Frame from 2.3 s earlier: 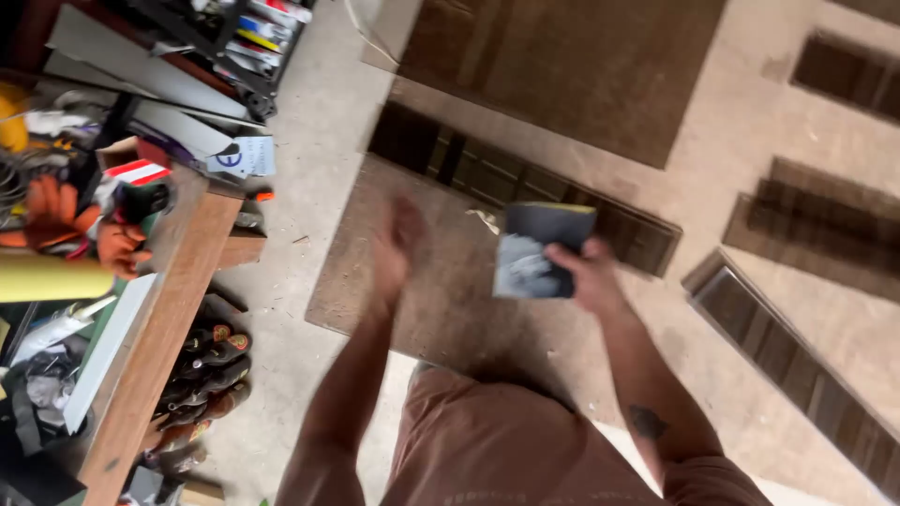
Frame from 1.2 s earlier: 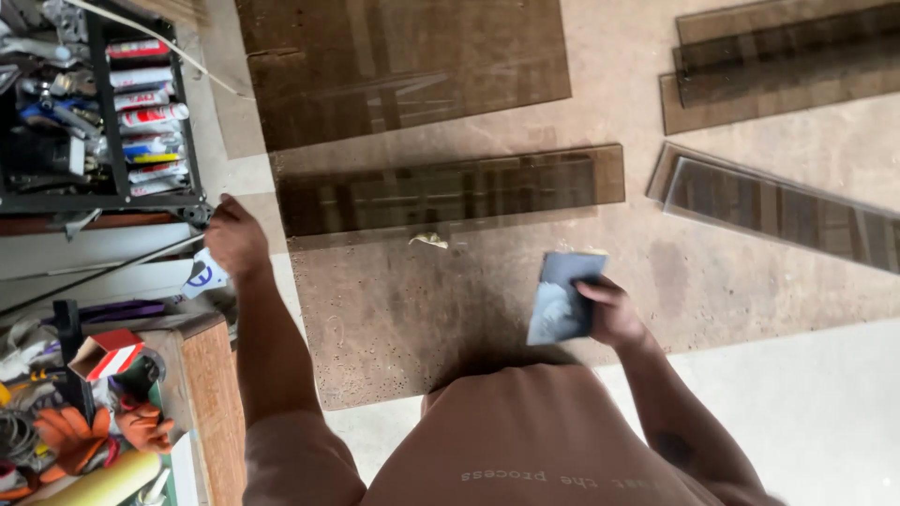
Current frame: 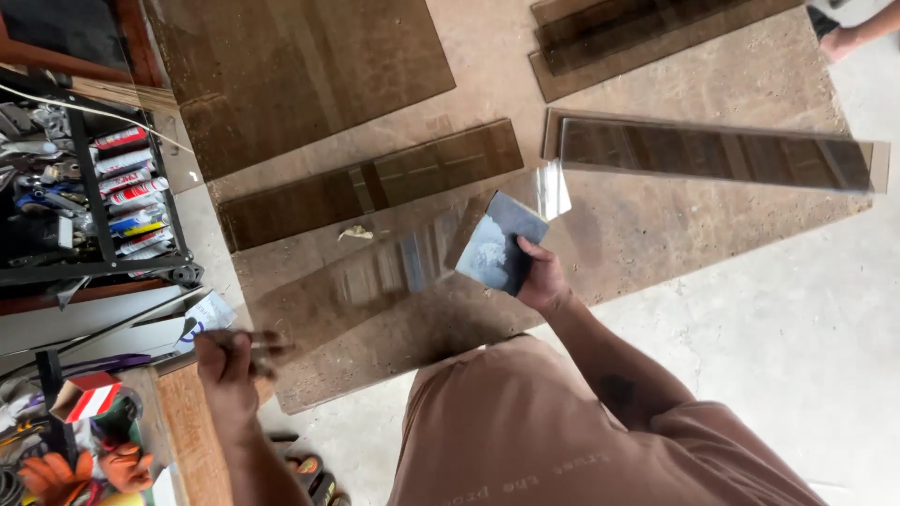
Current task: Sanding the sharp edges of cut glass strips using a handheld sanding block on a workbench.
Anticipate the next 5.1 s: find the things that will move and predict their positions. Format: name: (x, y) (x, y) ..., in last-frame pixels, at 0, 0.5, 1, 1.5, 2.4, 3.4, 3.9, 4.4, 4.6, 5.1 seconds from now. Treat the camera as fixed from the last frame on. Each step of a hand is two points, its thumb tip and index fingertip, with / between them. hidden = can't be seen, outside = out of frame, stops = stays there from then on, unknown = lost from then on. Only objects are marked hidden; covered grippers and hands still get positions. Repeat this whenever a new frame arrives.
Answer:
dark sandpaper pad: (501, 243) (518, 248) (366, 315) (353, 281) (215, 309) (479, 228) (485, 228) (557, 198) (634, 185) (560, 201)
long tinted glass strip: (397, 270) (403, 289) (404, 291) (407, 278) (363, 263) (394, 265) (403, 270) stops
left hand: (241, 333)/(243, 342) (253, 369)/(249, 365) (260, 375)/(265, 369) (240, 347)/(246, 327) (235, 308)/(242, 297) (249, 316)/(249, 307) (233, 335)/(234, 339) (232, 351)/(230, 346) (231, 352)/(228, 343) (229, 351)/(229, 356)
right hand: (518, 239)/(499, 233) (536, 258)/(543, 242) (360, 328)/(330, 318) (357, 301)/(312, 273) (198, 344)/(161, 314) (450, 243)/(433, 210) (484, 218)/(483, 199) (547, 213)/(539, 180) (614, 199)/(610, 164) (553, 211)/(546, 179)

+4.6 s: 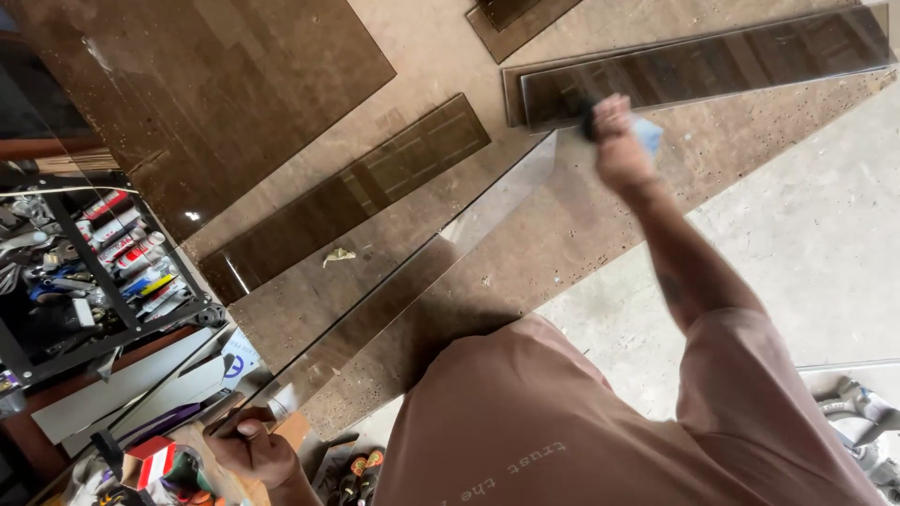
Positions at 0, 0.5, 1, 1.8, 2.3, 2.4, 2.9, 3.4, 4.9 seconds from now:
dark sandpaper pad: (619, 129) (541, 171) (614, 109) (603, 127) (594, 140) (572, 171) (437, 294) (394, 313) (289, 369)
long tinted glass strip: (394, 292) (390, 299) (407, 301) (422, 300) (420, 300) (408, 306) (383, 322) (357, 355) (300, 346)
left hand: (243, 419)/(239, 409) (238, 422)/(240, 426) (262, 444)/(255, 450) (269, 442)/(284, 448) (265, 447)/(257, 441) (259, 444)/(252, 437) (250, 441)/(253, 422) (237, 461)/(240, 434) (199, 412)/(216, 419)
right hand: (601, 149)/(587, 113) (536, 182)/(519, 150) (639, 140)/(608, 93) (625, 154)/(595, 123) (604, 162)/(571, 137) (589, 183)/(557, 159) (478, 302)/(424, 274) (430, 346)/(420, 348) (329, 355)/(288, 370)

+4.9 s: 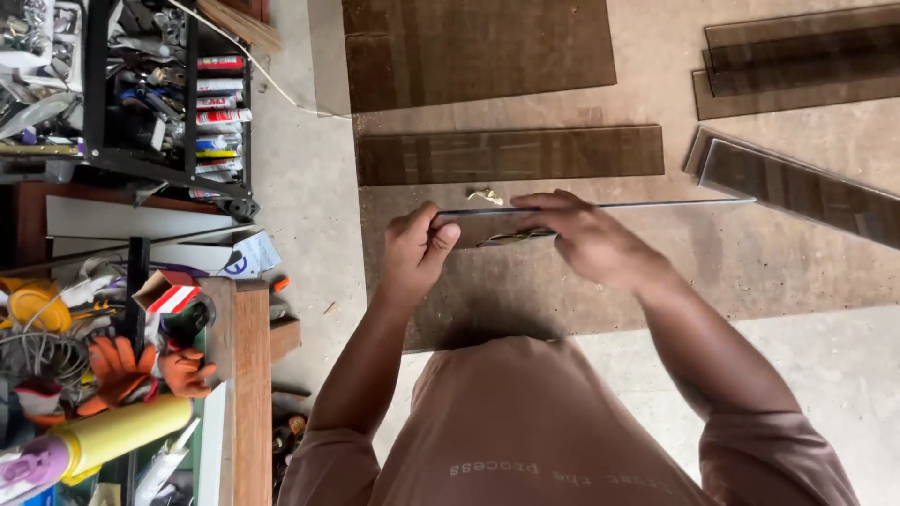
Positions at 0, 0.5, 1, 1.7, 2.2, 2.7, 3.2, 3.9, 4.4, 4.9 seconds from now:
dark sandpaper pad: (517, 236) (644, 205) (507, 259) (482, 247) (482, 215) (542, 263) (696, 217) (850, 222) (594, 310) (570, 294)
long tinted glass strip: (591, 208) (572, 226) (580, 237) (581, 237) (595, 230) (597, 242) (598, 228) (560, 244) (560, 264) (564, 258)
left hand: (454, 222)/(439, 242) (452, 250)/(468, 241) (464, 254)/(459, 259) (460, 267)/(458, 259) (459, 262)/(461, 253) (466, 270)/(461, 272) (445, 267)/(449, 262) (410, 276)/(408, 296) (418, 311)/(431, 320) (380, 319)/(434, 299)
right hand: (564, 241)/(520, 235) (647, 223)/(605, 184) (504, 287)/(470, 249) (530, 268)/(450, 257) (499, 234)/(438, 230) (524, 298)/(491, 262) (662, 258)/(652, 245) (842, 263)/(846, 202) (614, 293)/(596, 285) (593, 282)/(568, 273)

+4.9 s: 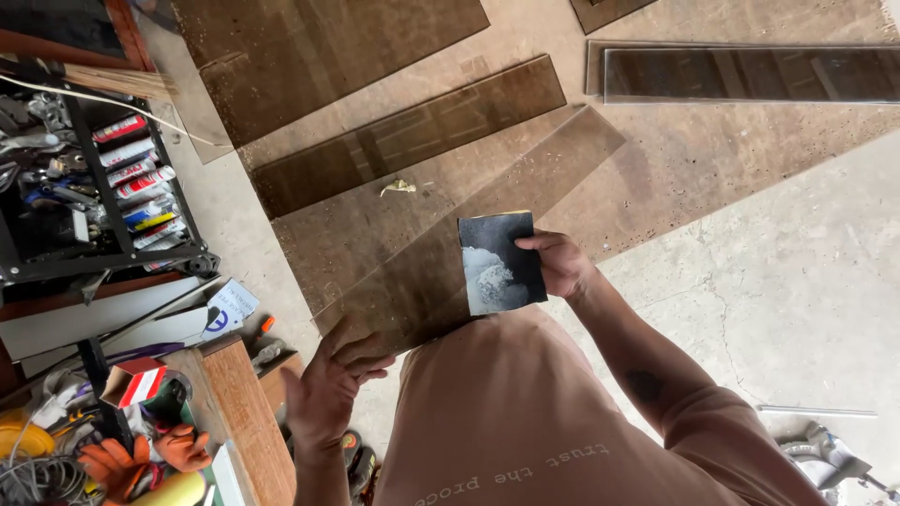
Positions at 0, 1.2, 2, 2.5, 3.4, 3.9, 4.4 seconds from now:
dark sandpaper pad: (502, 263) (563, 284) (545, 196) (373, 283) (498, 184) (596, 137) (622, 128)
long tinted glass strip: (467, 239) (515, 279) (481, 228) (496, 218) (483, 207) (483, 210) (470, 218)
left hand: (291, 367)/(352, 322) (393, 340)/(422, 324) (375, 321)/(379, 275) (384, 309)/(387, 283) (364, 300)/(366, 256) (348, 284)/(367, 302) (329, 284)/(346, 314)
right hand: (518, 245)/(495, 242) (587, 267)/(566, 259) (543, 232)/(559, 197) (366, 302)/(330, 282) (526, 199)/(505, 164) (592, 162)/(574, 133) (626, 129)/(603, 111)

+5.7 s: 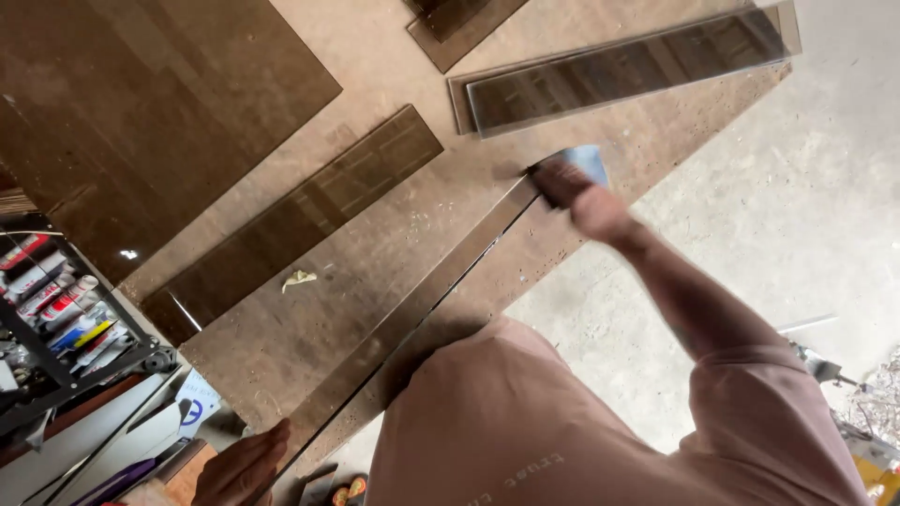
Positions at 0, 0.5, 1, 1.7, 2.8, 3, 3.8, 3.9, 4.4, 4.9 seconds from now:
dark sandpaper pad: (568, 176) (582, 189) (462, 302) (271, 471) (104, 484) (223, 406) (297, 442) (467, 288) (559, 192) (634, 133)
long tinted glass strip: (401, 323) (409, 327) (407, 314) (362, 350) (332, 332) (353, 321) (394, 329) (415, 308) (422, 280) (409, 251)
left hand: (282, 474)/(287, 440) (265, 456)/(291, 439) (262, 425)/(274, 429) (262, 415)/(176, 383) (216, 389)/(225, 418) (234, 394)/(232, 418) (274, 437)/(241, 374) (273, 403)/(283, 386) (278, 390)/(280, 387) (256, 378)/(256, 389)
right hand: (573, 195)/(547, 172) (576, 206)/(546, 180) (453, 334)/(411, 307) (262, 486)/(219, 464) (161, 492)/outside (279, 377)/(171, 434) (289, 485)/(258, 455) (443, 299)/(418, 281) (543, 209)/(524, 180) (632, 140)/(618, 109)

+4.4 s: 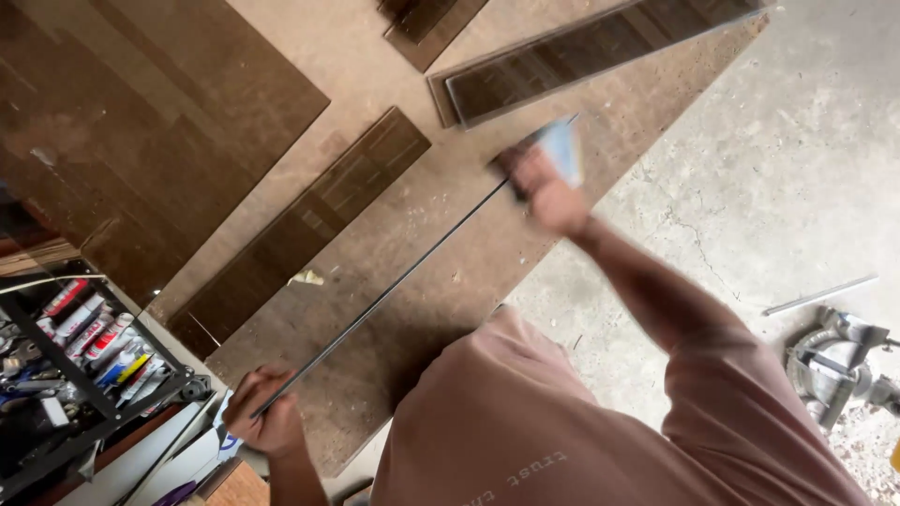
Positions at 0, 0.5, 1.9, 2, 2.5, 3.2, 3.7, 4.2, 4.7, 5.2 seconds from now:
dark sandpaper pad: (540, 162) (611, 98) (383, 323) (385, 326) (376, 337) (515, 204) (481, 194) (514, 229) (482, 206) (485, 219)
long tinted glass strip: (419, 264) (408, 242) (351, 320) (356, 328) (325, 359) (369, 331) (380, 306) (374, 307) (381, 312) (373, 316)
left hand: (289, 377)/(291, 374) (271, 372)/(271, 382) (225, 457)/(235, 449) (228, 452)/(233, 449) (303, 272)/(286, 242) (425, 252)/(416, 252) (431, 237)/(424, 239) (411, 238)/(403, 236) (425, 243)/(416, 245) (415, 243)/(405, 249)
right hand: (527, 181)/(505, 155) (610, 105)/(592, 78) (387, 320)/(373, 301) (388, 323)/(377, 304) (378, 332)/(375, 313) (513, 215)/(505, 177) (481, 238)/(474, 175) (524, 245)/(511, 198) (487, 236)/(475, 173) (492, 250)/(469, 201)

